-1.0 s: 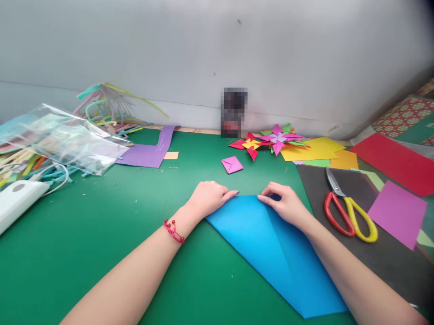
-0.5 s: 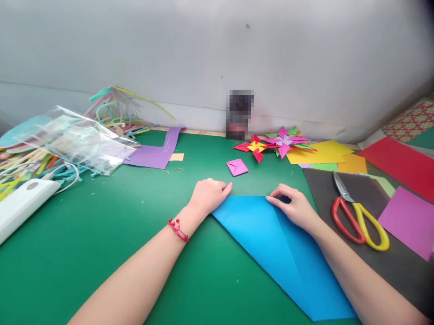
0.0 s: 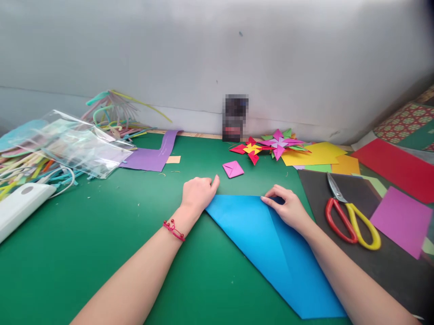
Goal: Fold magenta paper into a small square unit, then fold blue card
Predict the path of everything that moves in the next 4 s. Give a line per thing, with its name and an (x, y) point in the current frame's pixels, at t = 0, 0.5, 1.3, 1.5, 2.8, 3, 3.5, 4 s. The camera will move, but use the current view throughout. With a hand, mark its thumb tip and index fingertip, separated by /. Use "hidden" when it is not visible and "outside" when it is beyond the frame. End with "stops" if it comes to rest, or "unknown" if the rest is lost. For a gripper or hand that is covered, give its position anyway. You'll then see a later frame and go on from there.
left hand: (218, 178)/(210, 190) (214, 177)/(211, 188) (213, 184)/(206, 193) (211, 183)/(202, 194) (213, 180)/(204, 194) (204, 172)/(207, 185) (216, 187)/(228, 184) (224, 197)/(231, 191)

